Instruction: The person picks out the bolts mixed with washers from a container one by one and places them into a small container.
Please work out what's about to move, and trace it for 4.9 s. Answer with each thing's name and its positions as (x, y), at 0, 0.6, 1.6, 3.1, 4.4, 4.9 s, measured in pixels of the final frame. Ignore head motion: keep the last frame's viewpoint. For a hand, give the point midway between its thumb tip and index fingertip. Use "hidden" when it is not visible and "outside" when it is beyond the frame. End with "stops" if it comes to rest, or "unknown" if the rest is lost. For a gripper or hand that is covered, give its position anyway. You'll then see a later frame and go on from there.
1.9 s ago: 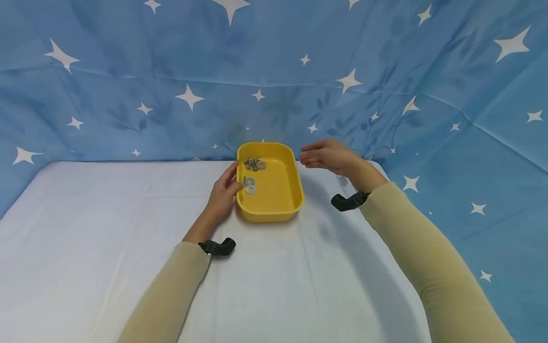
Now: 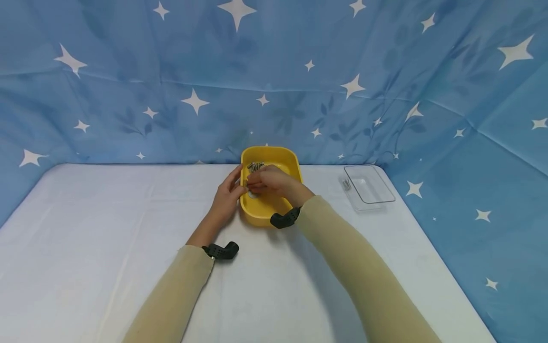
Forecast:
small silver bolt: hidden hidden hidden (305, 171) (359, 178) (355, 181)
right hand: (250, 178) (250, 180) (249, 183) (309, 167) (364, 173) (360, 181)

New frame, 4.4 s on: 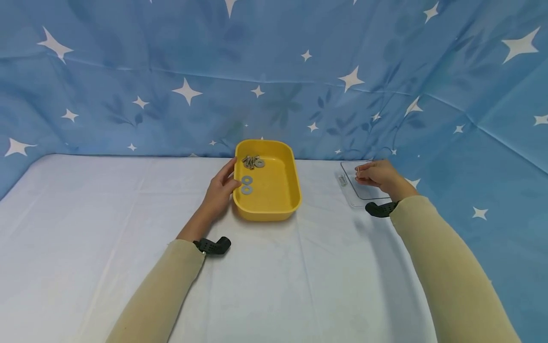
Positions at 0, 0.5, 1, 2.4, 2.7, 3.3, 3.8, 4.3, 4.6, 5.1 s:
small silver bolt: (356, 174) (352, 178) (348, 179) (344, 181) stops
right hand: (361, 169) (357, 177) (354, 178) (355, 173) (347, 158) (310, 150) (282, 152) (264, 157) (261, 157) (255, 159)

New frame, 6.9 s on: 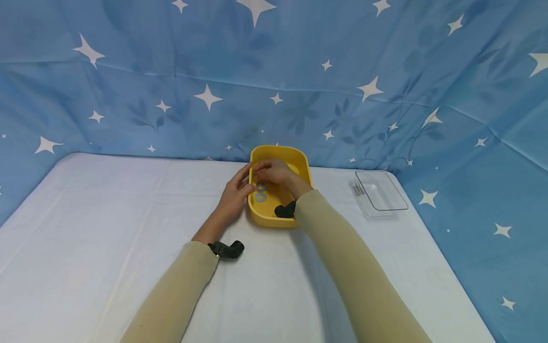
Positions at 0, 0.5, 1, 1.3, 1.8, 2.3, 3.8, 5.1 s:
small silver bolt: hidden hidden hidden (259, 166) (268, 163) (294, 161) (369, 180) (365, 188)
right hand: (258, 173) (260, 168) (262, 162) (263, 162) (271, 161) (297, 160) (375, 177) (371, 185)

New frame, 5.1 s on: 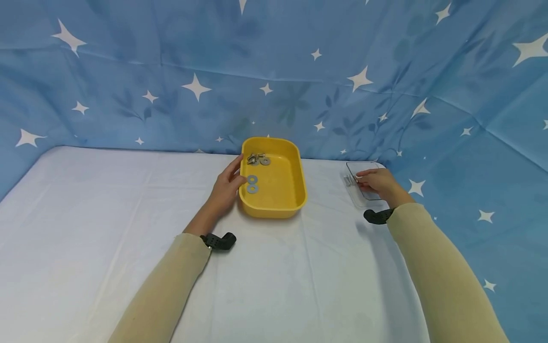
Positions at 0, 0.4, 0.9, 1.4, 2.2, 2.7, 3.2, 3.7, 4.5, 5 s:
right hand: (362, 176) (363, 176) (361, 159) (328, 146) (280, 149) (264, 156) (261, 156) (259, 156) stops

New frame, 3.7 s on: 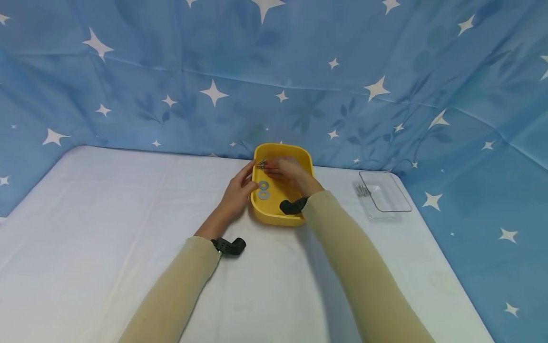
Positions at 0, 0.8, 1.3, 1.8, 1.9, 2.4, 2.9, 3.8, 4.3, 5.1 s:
small silver bolt: hidden hidden hidden hidden hidden hidden hidden hidden (257, 178) (263, 166)
right hand: (271, 161) (271, 164) (270, 165) (268, 164) (268, 165) (267, 166) (269, 164) (266, 167) (261, 176) (266, 165)

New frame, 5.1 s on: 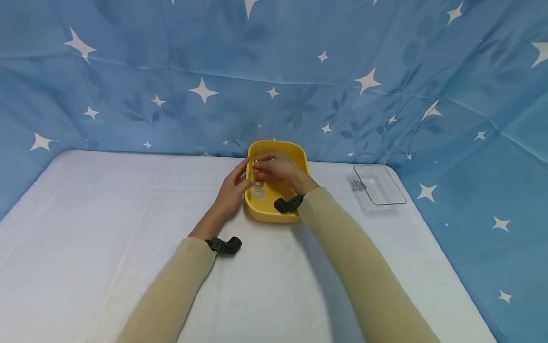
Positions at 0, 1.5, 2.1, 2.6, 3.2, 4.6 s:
small silver bolt: (256, 164) (346, 159) (374, 176) (370, 182) (367, 185) (366, 186)
right hand: (259, 162) (348, 157) (377, 174) (373, 180) (372, 184) (365, 165)

